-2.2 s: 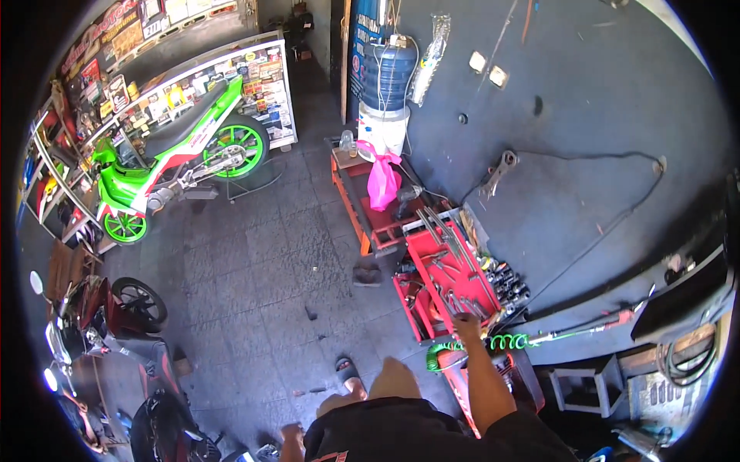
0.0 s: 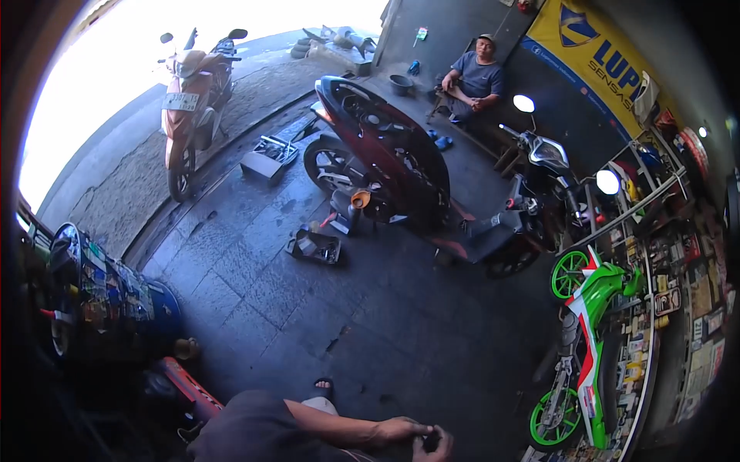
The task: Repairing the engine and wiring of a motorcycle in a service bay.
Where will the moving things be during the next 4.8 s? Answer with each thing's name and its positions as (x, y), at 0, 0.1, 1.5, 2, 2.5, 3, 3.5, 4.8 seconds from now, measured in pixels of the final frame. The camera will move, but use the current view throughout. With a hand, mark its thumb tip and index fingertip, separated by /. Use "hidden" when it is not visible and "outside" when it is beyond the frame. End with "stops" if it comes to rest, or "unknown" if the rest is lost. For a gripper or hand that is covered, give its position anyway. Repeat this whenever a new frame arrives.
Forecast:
small round metal engine part (piston): (431, 440) (424, 430) (261, 232) (227, 158) (245, 102) (246, 74) (264, 60) (278, 39)
left hand: (431, 427)/(431, 438) (422, 415)/(427, 427) (249, 221)/(266, 224) (228, 149)/(233, 158) (243, 101)/(244, 112) (243, 72)/(245, 80) (260, 54)/(264, 61) (278, 34)/(278, 37)
right hand: (418, 437)/(438, 429) (408, 427)/(427, 415) (267, 233)/(268, 221) (240, 147)/(248, 151) (244, 99)/(241, 96) (248, 74)/(247, 72) (266, 62)/(265, 62) (277, 41)/(277, 45)

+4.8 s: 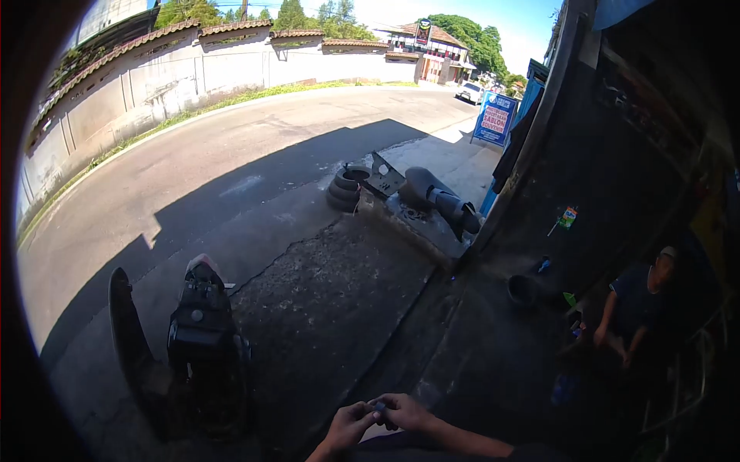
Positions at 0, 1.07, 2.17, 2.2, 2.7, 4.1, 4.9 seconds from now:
small round metal engine part (piston): (379, 409) (415, 354) (406, 365) (406, 365) (408, 368) (403, 373) (388, 363)
left hand: (381, 410)/(381, 415) (409, 347)/(411, 358) (399, 363)/(398, 366) (399, 362)/(397, 364) (405, 365)/(399, 362) (408, 381)/(405, 371) (398, 374)/(389, 369)
right hand: (376, 409)/(373, 404) (410, 367)/(413, 340) (406, 369)/(406, 347) (405, 369)/(406, 347) (412, 360)/(407, 356) (413, 370)/(412, 366) (403, 361)/(402, 354)

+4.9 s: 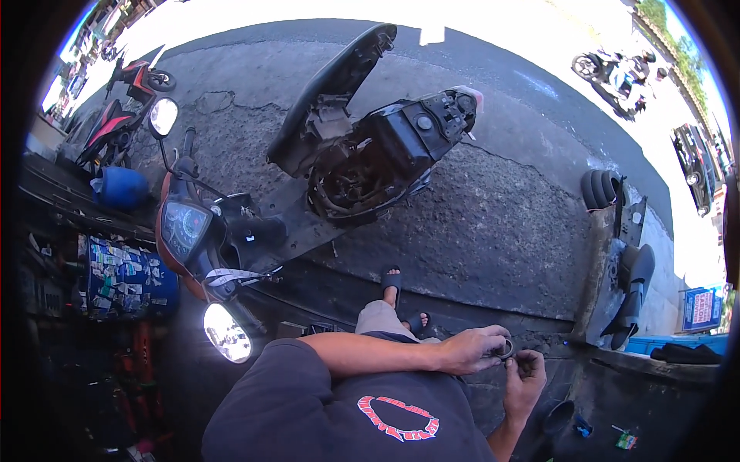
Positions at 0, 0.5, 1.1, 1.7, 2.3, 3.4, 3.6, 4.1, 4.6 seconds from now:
small round metal engine part (piston): (504, 348) (511, 340) (514, 337) (514, 335) (510, 334) (515, 342) (511, 336) (488, 311) (460, 282)
left hand: (496, 363)/(499, 352) (502, 355)/(504, 345) (507, 350)/(509, 340) (503, 351)/(505, 340) (502, 347)/(509, 338) (506, 354)/(522, 339) (503, 347)/(518, 330) (501, 292)/(498, 286) (456, 276)/(455, 271)
right hand: (511, 361)/(518, 357) (517, 353)/(523, 350) (521, 349)/(524, 346) (521, 348)/(521, 346) (518, 347)/(519, 343) (513, 354)/(519, 352) (514, 344)/(519, 340) (492, 307)/(497, 294) (465, 293)/(463, 282)

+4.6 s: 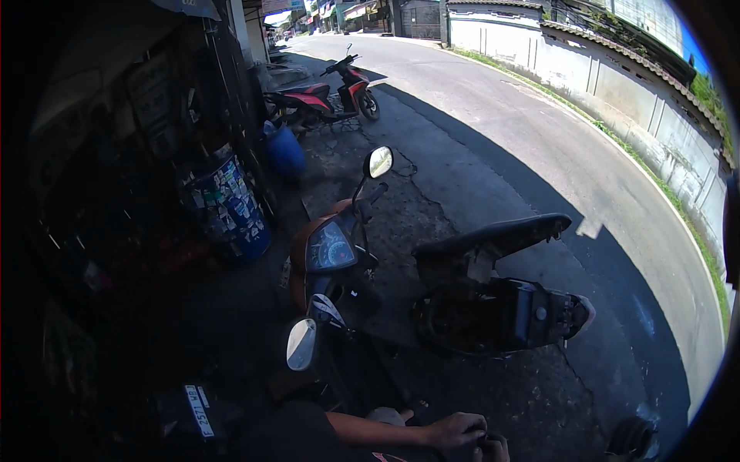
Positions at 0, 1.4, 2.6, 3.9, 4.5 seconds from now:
small round metal engine part (piston): (481, 439) outside outside outside outside
left hand: (482, 433)/(483, 430) outside outside outside outside
right hand: (478, 448)/(484, 440) outside outside outside outside

